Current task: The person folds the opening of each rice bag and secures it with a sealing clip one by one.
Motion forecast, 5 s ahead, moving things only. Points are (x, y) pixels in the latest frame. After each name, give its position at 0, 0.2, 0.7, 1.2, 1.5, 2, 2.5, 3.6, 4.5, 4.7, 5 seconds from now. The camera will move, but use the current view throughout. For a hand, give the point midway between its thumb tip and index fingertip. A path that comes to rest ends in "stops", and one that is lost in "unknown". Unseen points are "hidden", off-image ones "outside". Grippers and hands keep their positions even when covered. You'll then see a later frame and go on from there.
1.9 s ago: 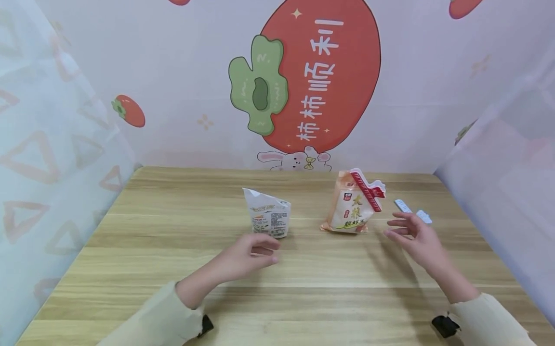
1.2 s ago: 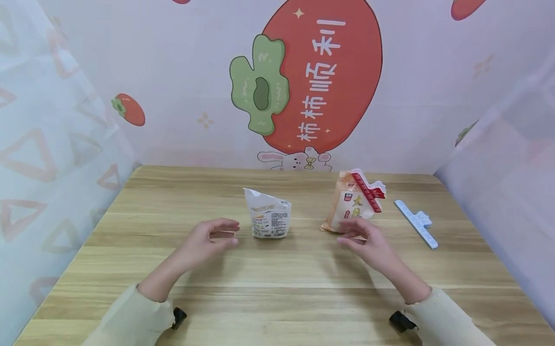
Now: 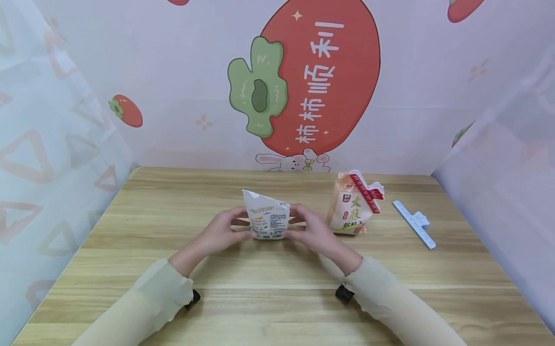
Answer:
white rice bag: (268, 217) (268, 217) (269, 221) (274, 231) (276, 239) (282, 255) (286, 270) (286, 266) stops
left hand: (256, 224) (258, 224) (260, 228) (265, 240) (268, 249) (274, 266) (278, 281) (283, 239) (278, 236) stops
right hand: (282, 222) (281, 224) (280, 228) (284, 240) (287, 248) (292, 265) (297, 280) (309, 251) stops

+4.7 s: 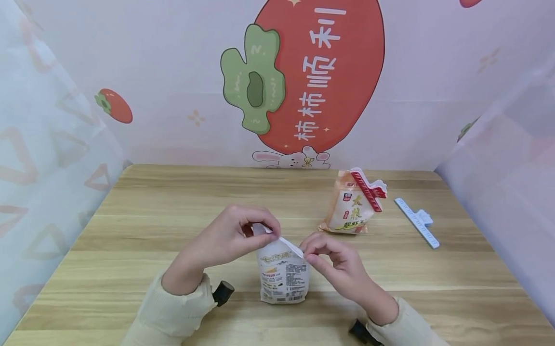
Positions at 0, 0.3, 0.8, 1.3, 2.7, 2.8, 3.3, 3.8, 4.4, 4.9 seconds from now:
left hand: (276, 241) (276, 241) (287, 240) (287, 253) (274, 254) (274, 254) (278, 251) (280, 257) (278, 255) (274, 251)
right hand: (307, 259) (306, 257) (303, 251) (302, 254) (291, 260) (290, 259) (297, 262) (288, 257) (304, 267) (304, 265)

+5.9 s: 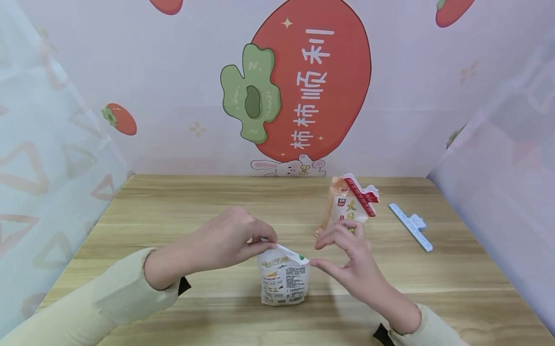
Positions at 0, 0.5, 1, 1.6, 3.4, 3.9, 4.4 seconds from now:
blue sealing clip: (412, 226) (412, 226) (412, 226) (412, 226) (415, 227) (420, 229) (424, 221)
right hand: (315, 258) (354, 223) (392, 205) (406, 201) (419, 219) (427, 220) (433, 213)

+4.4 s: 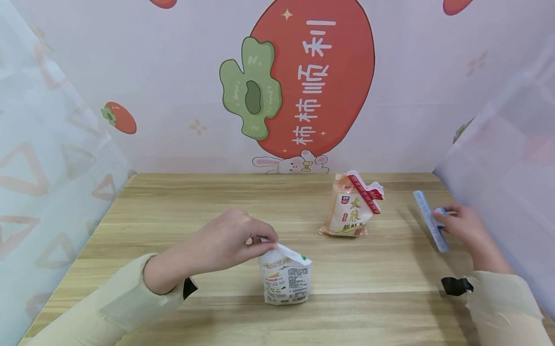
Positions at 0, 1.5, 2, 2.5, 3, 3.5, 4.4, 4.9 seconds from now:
blue sealing clip: (432, 221) (393, 217) (352, 242) (340, 254) (334, 267) (328, 266) (318, 260) (312, 258)
right hand: (441, 211) (400, 212) (358, 238) (346, 250) (338, 262) (331, 262) (322, 258) (317, 256)

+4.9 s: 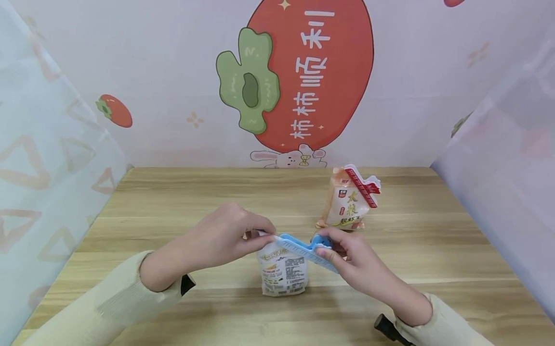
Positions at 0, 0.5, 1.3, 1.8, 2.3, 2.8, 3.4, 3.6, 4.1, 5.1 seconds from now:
blue sealing clip: (309, 251) (305, 247) (302, 245) (297, 245) (294, 243) (292, 242) (284, 240) (282, 240) (278, 240) (278, 243)
left hand: (273, 244) (268, 245) (269, 243) (261, 243) (260, 243) (257, 250) (263, 252) stops
right hand: (314, 250) (309, 254) (306, 251) (301, 249) (298, 248) (296, 247) (286, 245) (284, 244) (281, 243) (306, 264)

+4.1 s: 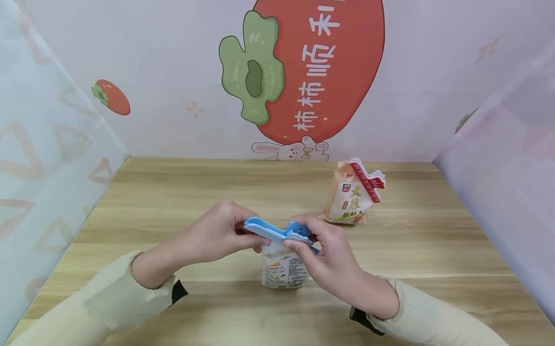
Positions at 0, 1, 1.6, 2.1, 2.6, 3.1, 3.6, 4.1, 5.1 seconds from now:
white rice bag: (284, 261) (286, 262) (286, 265) (285, 268) (283, 265) (279, 251) (273, 234) (270, 217) hidden
blue sealing clip: (283, 235) (282, 238) (282, 241) (281, 246) (280, 241) (274, 226) (268, 209) (266, 191) hidden
left hand: (266, 247) (268, 249) (262, 256) (269, 274) (275, 273) (269, 258) (263, 241) (261, 223) unknown
right hand: (286, 239) (311, 259) (307, 262) (302, 271) (298, 274) (293, 261) (287, 244) (284, 226) unknown

